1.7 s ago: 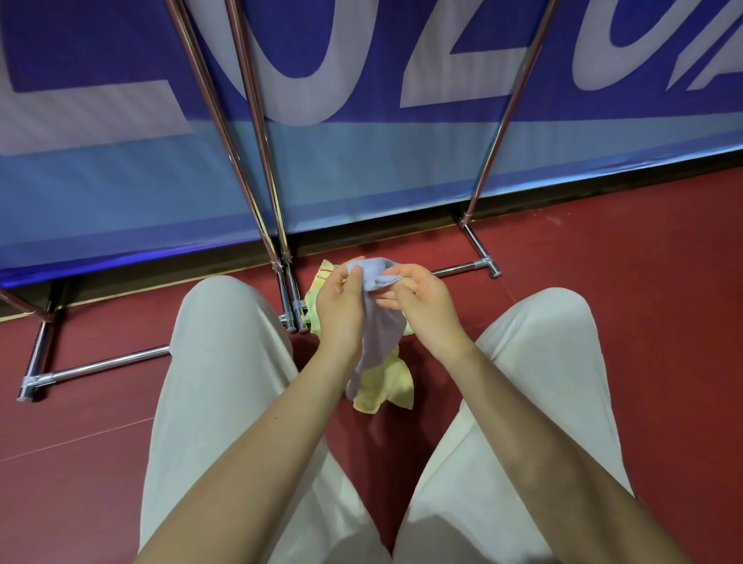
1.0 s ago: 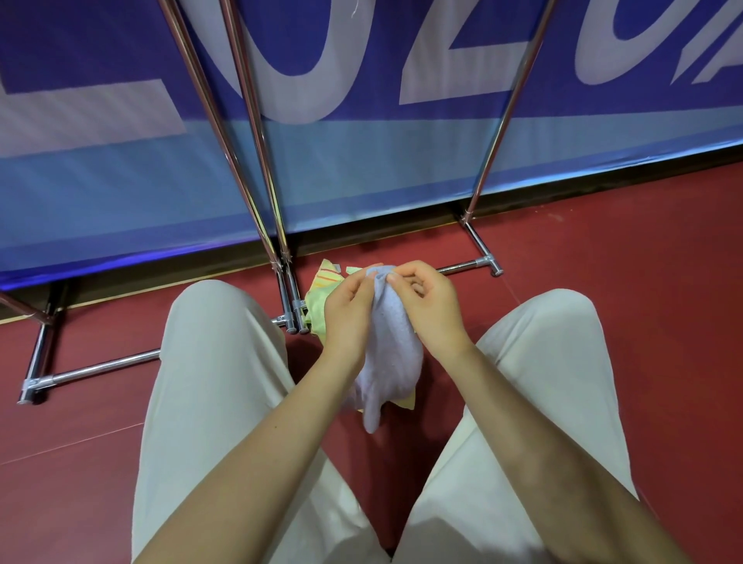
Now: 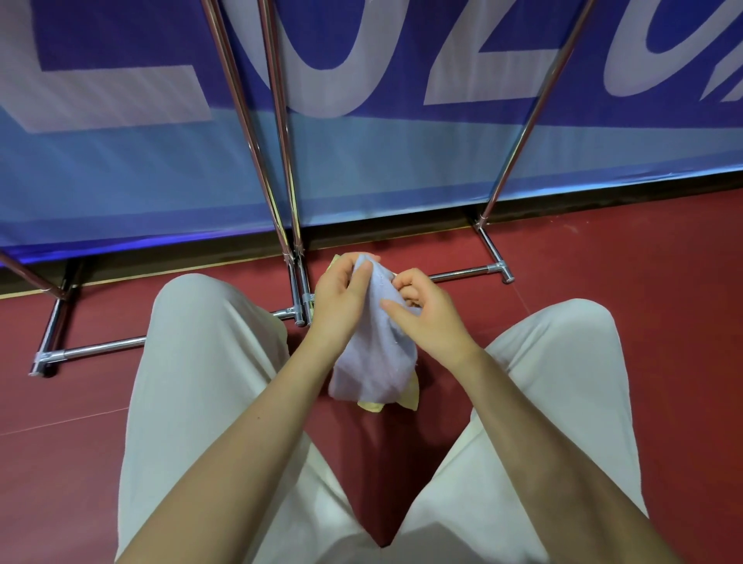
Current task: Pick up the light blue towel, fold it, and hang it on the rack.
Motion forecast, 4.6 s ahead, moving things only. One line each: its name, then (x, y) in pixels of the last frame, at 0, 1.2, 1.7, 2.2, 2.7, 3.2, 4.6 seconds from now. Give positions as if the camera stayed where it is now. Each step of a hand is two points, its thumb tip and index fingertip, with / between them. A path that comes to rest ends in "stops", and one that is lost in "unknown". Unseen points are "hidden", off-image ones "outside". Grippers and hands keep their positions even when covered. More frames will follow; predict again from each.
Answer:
light blue towel: (375, 337) (366, 307) (383, 335) (377, 313) (374, 323) (382, 319) (314, 291)
left hand: (367, 265)/(384, 268) (321, 256)/(335, 254) (337, 276)/(351, 277) (361, 273)/(374, 277) (354, 261)/(374, 259) (378, 269)/(387, 279) (259, 231)/(270, 233)
right hand: (385, 301)/(391, 295) (417, 273)/(423, 276) (420, 274)/(423, 283) (387, 276)/(391, 283) (385, 273)/(374, 266) (396, 290)/(400, 289) (359, 315)/(346, 316)

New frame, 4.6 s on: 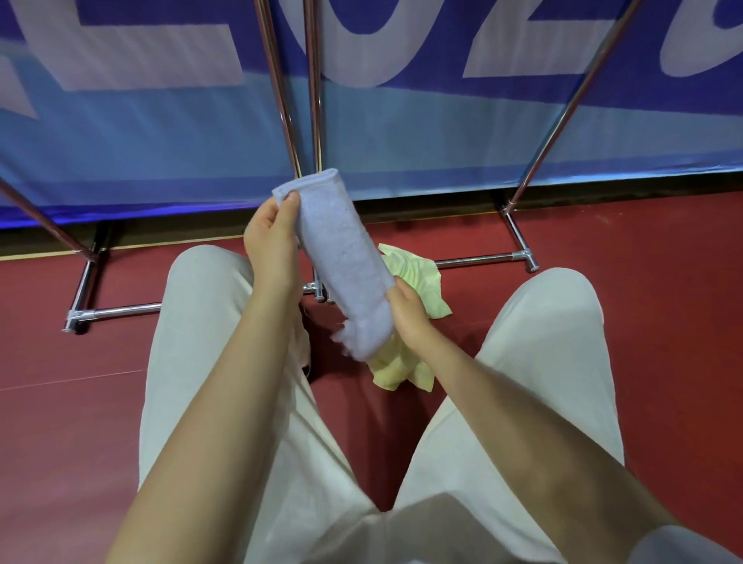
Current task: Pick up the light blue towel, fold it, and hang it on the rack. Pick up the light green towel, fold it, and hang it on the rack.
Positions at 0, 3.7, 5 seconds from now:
light blue towel: (346, 262) outside hidden
light green towel: (416, 277) (416, 277) (391, 278)
left hand: (296, 197)/(306, 199) outside (375, 300)/(373, 294)
right hand: (386, 291)/(373, 291) outside (425, 295)/(431, 290)

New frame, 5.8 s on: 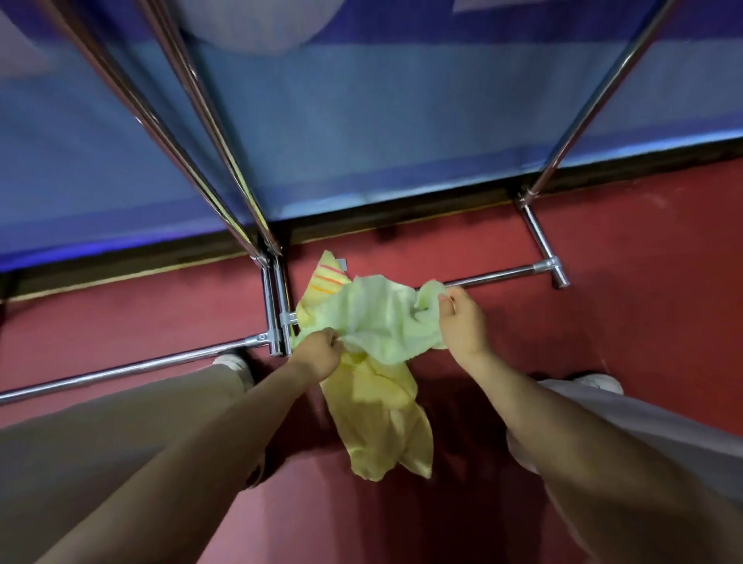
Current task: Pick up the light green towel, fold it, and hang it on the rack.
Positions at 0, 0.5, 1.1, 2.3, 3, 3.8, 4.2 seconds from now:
light green towel: (381, 317) outside outside hidden outside outside outside
left hand: (336, 341)/(337, 352) (343, 484)/(339, 511) (370, 556)/outside (319, 517)/(348, 549) (121, 446)/(116, 482) (371, 524)/(395, 533) (315, 488)/(335, 488)
right hand: (443, 296)/(440, 302) (401, 456)/(395, 485) outside (372, 556)/(398, 562) (389, 562)/outside outside (383, 525)/(399, 548)

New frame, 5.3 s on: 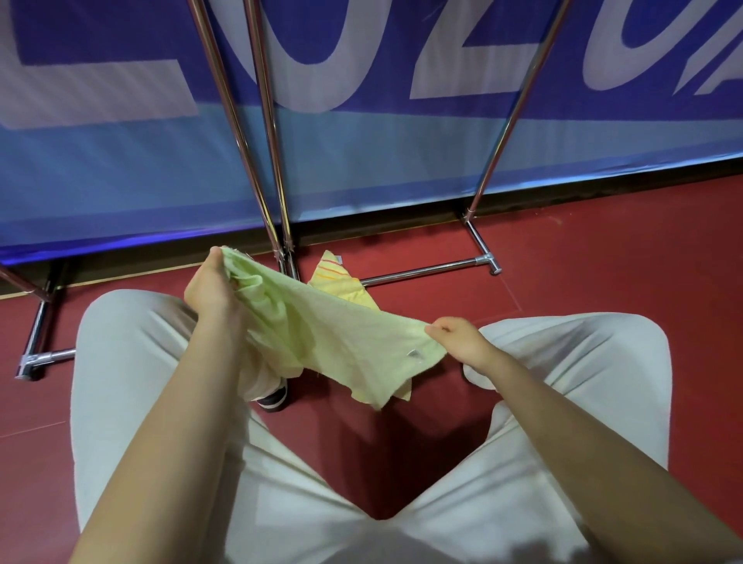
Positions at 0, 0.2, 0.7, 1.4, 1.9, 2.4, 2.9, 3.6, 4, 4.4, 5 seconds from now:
light green towel: (325, 331) (332, 315) (369, 339) (372, 340) (360, 345) (375, 317) (388, 354) (376, 314) (390, 327) (376, 329) (375, 317)
left hand: (227, 247)/(233, 254) (230, 251)/(236, 259) (371, 276)/(376, 287) (348, 262)/(361, 257) (356, 256)/(369, 246) (371, 289)/(362, 300) (372, 297)/(362, 296) (323, 260)/(329, 264) (329, 265)/(339, 273) (365, 271)/(371, 289) (361, 267)/(378, 262)
right hand: (426, 327)/(433, 340) (448, 299)/(443, 311) (379, 305)/(376, 294) (366, 304)/(364, 287) (374, 287)/(373, 297) (410, 285)/(408, 294) (420, 288)/(417, 295) (445, 272)/(442, 284) (448, 279)/(439, 287) (414, 275)/(405, 269) (378, 275)/(367, 263)

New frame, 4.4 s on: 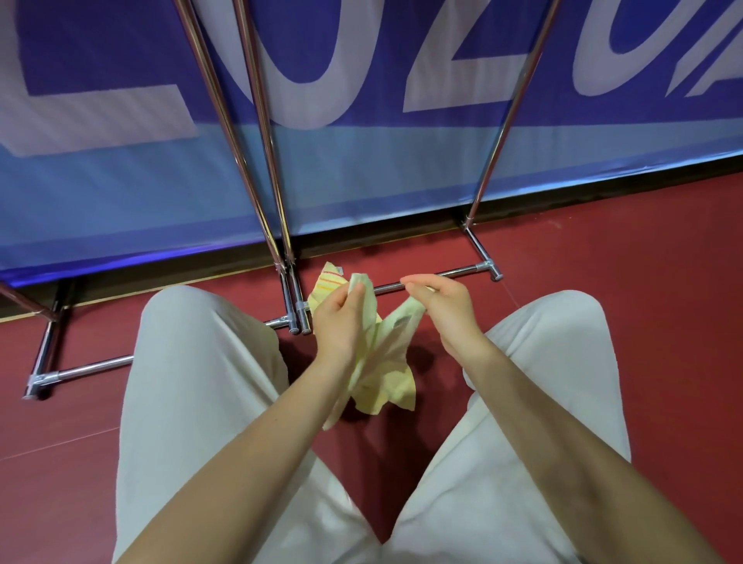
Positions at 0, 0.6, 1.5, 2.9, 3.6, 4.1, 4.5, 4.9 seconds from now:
light green towel: (374, 340) (372, 327) (384, 332) (356, 353) (359, 338) (327, 332) (319, 325) (326, 324)
left hand: (362, 282)/(368, 299) (357, 278)/(373, 273) (368, 280)/(383, 277) (343, 266)/(358, 285) (337, 265)/(352, 266) (249, 238)/(264, 232) (236, 241)/(249, 232) (228, 252)/(238, 243)
right hand: (410, 285)/(401, 279) (374, 286)/(363, 274) (386, 279)/(386, 284) (360, 320)/(360, 327) (361, 320)/(374, 325) (381, 365)/(401, 363) (404, 339)/(418, 338) (419, 325)/(436, 327)

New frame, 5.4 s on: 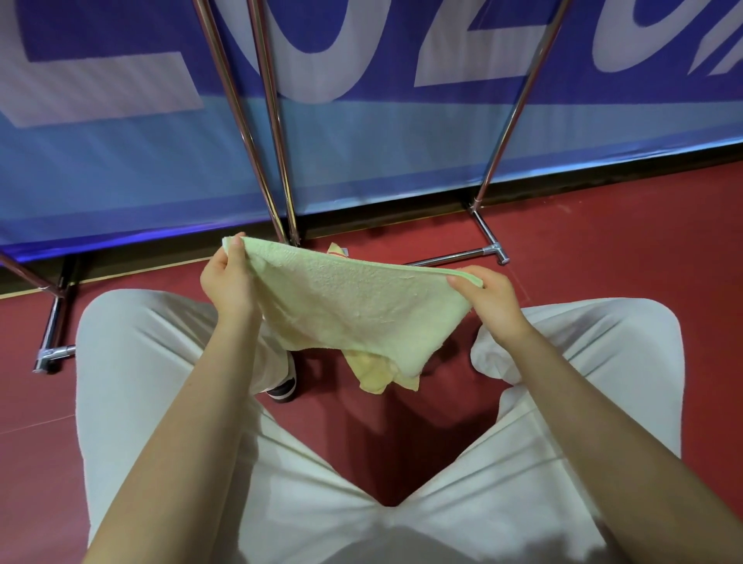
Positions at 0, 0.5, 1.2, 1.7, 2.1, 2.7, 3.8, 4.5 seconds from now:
light green towel: (354, 305) (383, 294) (392, 304) (405, 287) (406, 295) (415, 300) (391, 300) (362, 309)
left hand: (237, 241)/(250, 241) (275, 240)/(286, 266) (361, 242)/(369, 256) (384, 237)/(406, 249) (384, 237)/(401, 254) (397, 245)/(410, 234) (382, 243)/(395, 237) (328, 242)/(341, 235)
right hand: (450, 278)/(448, 280) (488, 253)/(484, 265) (432, 256)/(426, 254) (417, 233)/(408, 242) (407, 244)/(409, 236) (424, 253)/(425, 255) (404, 283)/(407, 278) (408, 279)/(424, 285)

